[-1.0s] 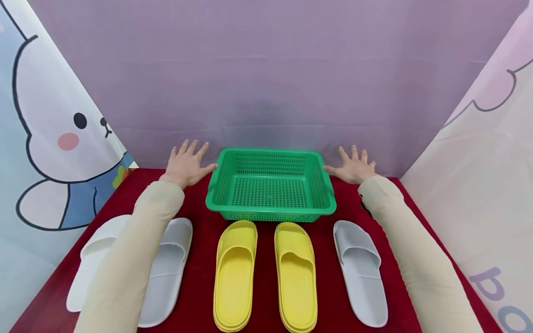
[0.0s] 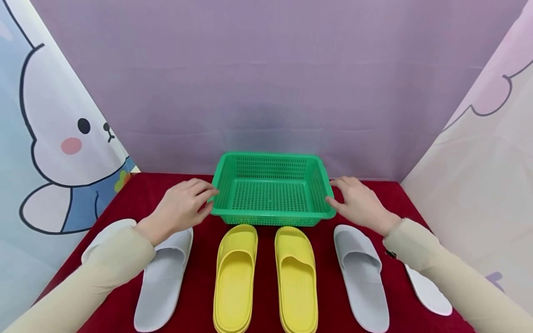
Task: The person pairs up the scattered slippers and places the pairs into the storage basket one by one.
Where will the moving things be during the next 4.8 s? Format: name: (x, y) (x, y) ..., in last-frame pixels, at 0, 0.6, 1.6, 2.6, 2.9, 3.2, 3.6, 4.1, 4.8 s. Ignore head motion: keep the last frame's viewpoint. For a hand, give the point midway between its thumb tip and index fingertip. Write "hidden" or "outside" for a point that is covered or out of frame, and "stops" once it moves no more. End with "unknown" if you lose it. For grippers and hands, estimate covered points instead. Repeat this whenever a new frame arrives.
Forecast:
yellow slipper: (236, 277) (236, 277) (235, 276) (237, 274) (238, 275) (244, 277) (237, 280) (237, 279) (235, 245)
yellow slipper: (297, 278) (297, 278) (297, 278) (297, 277) (297, 277) (301, 277) (306, 276) (317, 279) (338, 262)
left hand: (213, 198) (217, 241) (238, 258) (240, 253) (236, 254) (232, 258) (221, 263) (215, 262) (206, 237)
right hand: (327, 192) (312, 234) (292, 251) (290, 251) (291, 251) (296, 251) (305, 249) (321, 249) (349, 232)

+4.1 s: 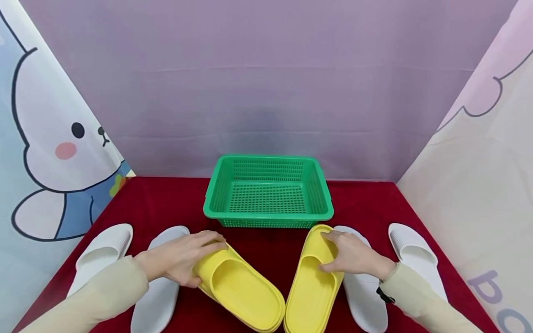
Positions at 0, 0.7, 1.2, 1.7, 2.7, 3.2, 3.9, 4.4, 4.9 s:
yellow slipper: (236, 282) (233, 247) (238, 214) (253, 211) (266, 208) (270, 209) (275, 209) (279, 209) (279, 206)
yellow slipper: (316, 280) (336, 263) (333, 223) (330, 203) (316, 195) (311, 194) (308, 194) (307, 195) (311, 190)
left hand: (212, 265) (204, 240) (206, 217) (223, 214) (238, 210) (245, 210) (254, 212) stops
right hand: (319, 250) (347, 233) (352, 202) (351, 188) (326, 186) (318, 187) stops

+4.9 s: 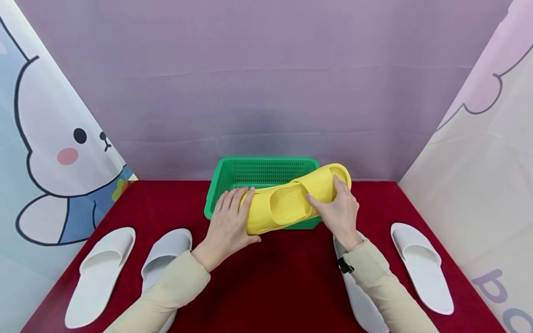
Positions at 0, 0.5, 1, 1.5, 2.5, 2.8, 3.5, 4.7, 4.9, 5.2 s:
yellow slipper: (280, 206) (281, 206) (272, 208) (269, 218) (272, 221) (272, 220) (274, 222) (286, 210) (288, 211) (293, 212)
yellow slipper: (311, 191) (312, 191) (308, 197) (307, 216) (306, 219) (306, 218) (304, 222) (321, 222) (323, 223) (328, 224)
left hand: (256, 215) (256, 212) (247, 213) (244, 218) (248, 220) (250, 220) (252, 222) (222, 209) (212, 197) (209, 193)
right hand: (319, 185) (320, 186) (318, 200) (313, 217) (313, 218) (312, 219) (308, 222) (327, 222) (330, 222) (336, 223)

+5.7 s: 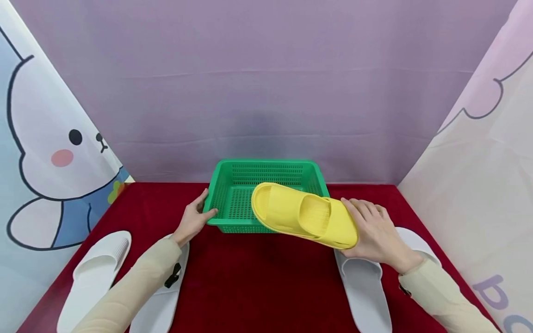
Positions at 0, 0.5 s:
yellow slipper: (297, 213) (280, 176)
yellow slipper: (332, 226) (311, 189)
right hand: (340, 224) (319, 190)

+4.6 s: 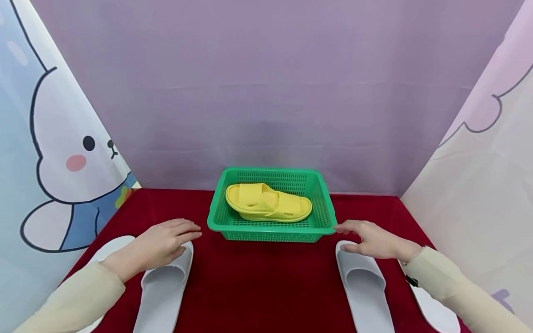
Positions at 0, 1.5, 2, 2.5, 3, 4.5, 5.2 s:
light gray slipper: (164, 291) (165, 288) (166, 289) (178, 284) (192, 273) (230, 213) (259, 212)
light gray slipper: (365, 290) (365, 289) (365, 289) (364, 285) (364, 275) (336, 220) (322, 204)
left hand: (191, 243) (170, 272) (166, 276) (167, 273) (172, 265) (203, 218) (233, 214)
right hand: (337, 239) (356, 262) (356, 262) (359, 257) (364, 246) (360, 201) (343, 194)

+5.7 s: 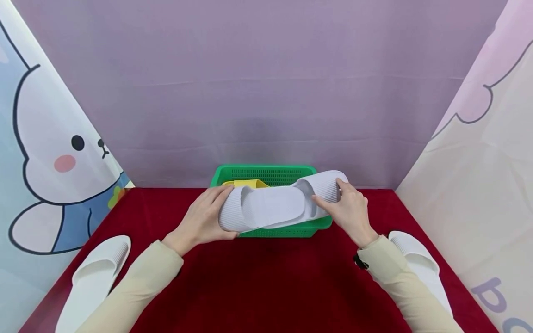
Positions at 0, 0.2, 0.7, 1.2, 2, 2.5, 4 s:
light gray slipper: (260, 208) (261, 207) (266, 207) (269, 206) (266, 206) (259, 212) (262, 223)
light gray slipper: (310, 197) (308, 196) (304, 195) (297, 195) (295, 200) (290, 210) (288, 225)
left hand: (235, 210) (237, 210) (245, 210) (252, 208) (250, 209) (244, 213) (249, 223)
right hand: (325, 189) (320, 189) (313, 190) (305, 192) (305, 197) (302, 211) (294, 226)

